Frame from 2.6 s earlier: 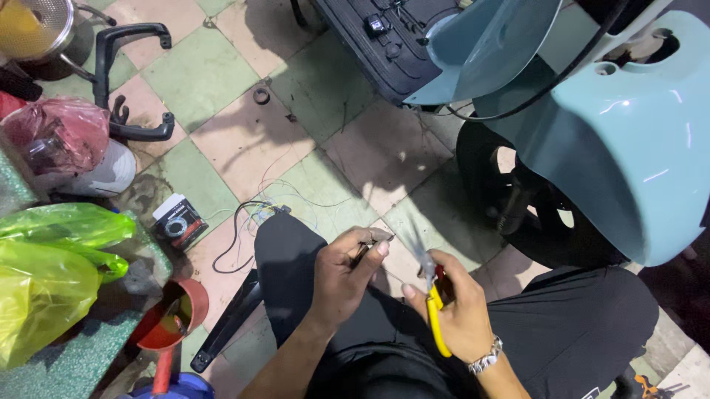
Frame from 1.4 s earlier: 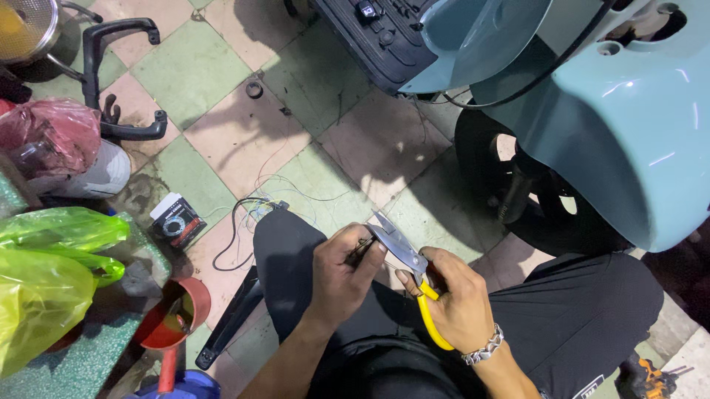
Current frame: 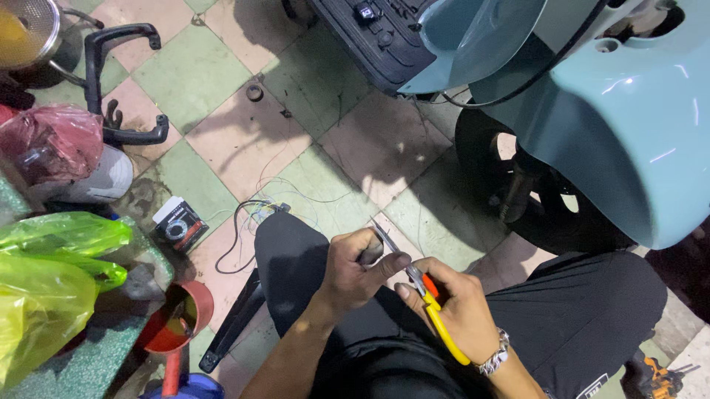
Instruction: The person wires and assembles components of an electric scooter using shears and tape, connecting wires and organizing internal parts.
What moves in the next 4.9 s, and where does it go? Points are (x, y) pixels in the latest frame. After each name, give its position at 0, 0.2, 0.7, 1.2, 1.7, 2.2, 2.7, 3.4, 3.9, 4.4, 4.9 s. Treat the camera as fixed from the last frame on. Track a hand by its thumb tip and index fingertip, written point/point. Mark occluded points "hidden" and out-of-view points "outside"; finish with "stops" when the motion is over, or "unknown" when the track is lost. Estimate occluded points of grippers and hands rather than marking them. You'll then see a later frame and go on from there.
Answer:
scissors with yellow and red handles: (418, 282) (417, 282) (433, 269) (464, 227) (436, 223) (442, 241) stops
short thin black wire: (375, 244) (375, 246) (380, 244) (382, 225) (377, 223) (441, 238) (547, 235) hidden hidden hidden outside
left hand: (407, 259)/(368, 267) (405, 258)/(360, 268) (406, 255)/(357, 270) (371, 235)/(384, 248) (373, 233)/(387, 242) (431, 248)/(434, 242) (536, 237)/(525, 231) outside/(704, 202) outside outside/(695, 92) outside
right hand: (398, 291)/(409, 278) (395, 292)/(404, 279) (406, 275)/(411, 266) (439, 234)/(463, 222) (427, 224)/(437, 216) (447, 245)/(454, 238) (564, 242)/(559, 243) outside/(681, 258) outside outside outside

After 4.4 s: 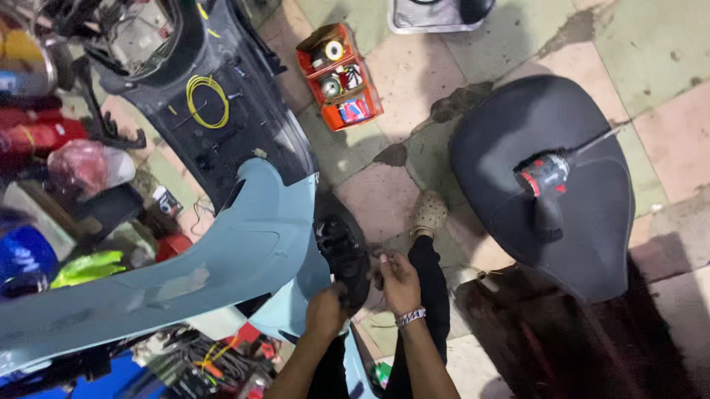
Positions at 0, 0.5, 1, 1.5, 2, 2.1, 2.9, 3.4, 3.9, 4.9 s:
red cardboard supply box: (338, 76) (338, 76) (338, 76) (338, 76) (349, 98) (369, 114) (398, 329) outside outside (248, 248)
short thin black wire: hidden (355, 246) (356, 189) (390, 153) (416, 219) (422, 235) (486, 396) hidden hidden hidden
left hand: (346, 305)/(343, 291) (336, 244)/(340, 235) (352, 163)/(347, 166) (341, 95)/(352, 101) (363, 115)/(366, 117) (371, 135)/(379, 141) (391, 363)/(390, 356) outside outside (238, 246)/(237, 242)
right hand: (382, 256)/(377, 257) (364, 267)/(355, 262) (360, 204)/(364, 201) (384, 158)/(393, 163) (395, 168)/(399, 170) (399, 174)/(404, 179) outside outside outside (220, 325)/(221, 315)

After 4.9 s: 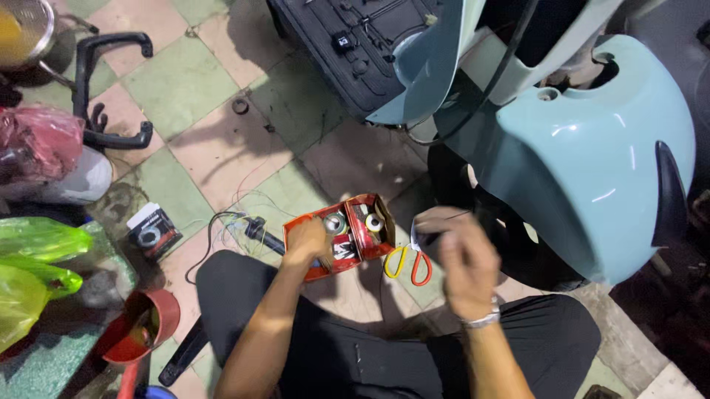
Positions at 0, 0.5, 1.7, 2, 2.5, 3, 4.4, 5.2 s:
short thin black wire: hidden (383, 246) (415, 280) (419, 288) (405, 283) (368, 280) (374, 278) (388, 278)
left hand: (332, 222)/(323, 221) (381, 238)/(383, 215) (370, 210)/(370, 209) (371, 212)/(369, 210) (359, 228)/(353, 220) (346, 258)/(352, 244) (364, 274)/(372, 265) (365, 275)/(373, 260)
right hand: (447, 228)/(429, 224) (396, 271)/(388, 256) (423, 281)/(418, 278) (438, 284)/(430, 279) (415, 284)/(410, 282) (375, 293)/(378, 295) (378, 287)/(375, 269) (396, 278)/(391, 280)

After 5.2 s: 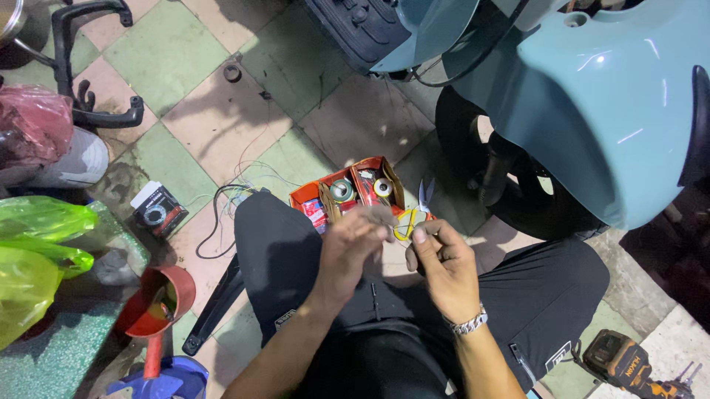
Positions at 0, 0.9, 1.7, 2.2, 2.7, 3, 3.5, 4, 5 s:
short thin black wire: (408, 235) (408, 234) (402, 237) (405, 240) (405, 250) (414, 243) (406, 239) (403, 240) (397, 237)
left hand: (385, 231)/(392, 216) (402, 237)/(401, 229) (401, 244)/(396, 235) (390, 258)/(396, 236) (401, 260)/(402, 254) (410, 256)/(408, 242) (398, 243)/(400, 235) (401, 246)/(396, 238) (394, 240)/(390, 234)
right hand: (417, 234)/(411, 237) (414, 240)/(411, 231) (406, 245)/(406, 242) (410, 245)/(410, 243) (413, 252)/(414, 247) (420, 244)/(424, 240) (415, 246)/(413, 240) (407, 249)/(406, 243) (403, 249)/(407, 240)

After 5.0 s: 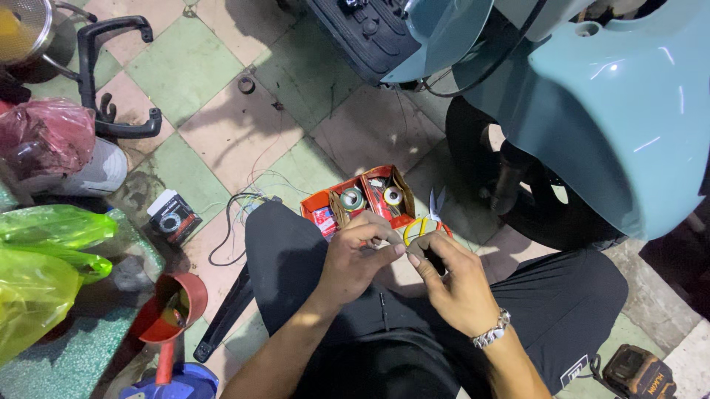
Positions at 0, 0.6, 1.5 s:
left hand: (403, 251)/(400, 244) (390, 236)/(389, 235) (394, 240)/(394, 237)
right hand: (412, 259)/(417, 251) (438, 241)/(411, 224) (403, 250)/(402, 238)

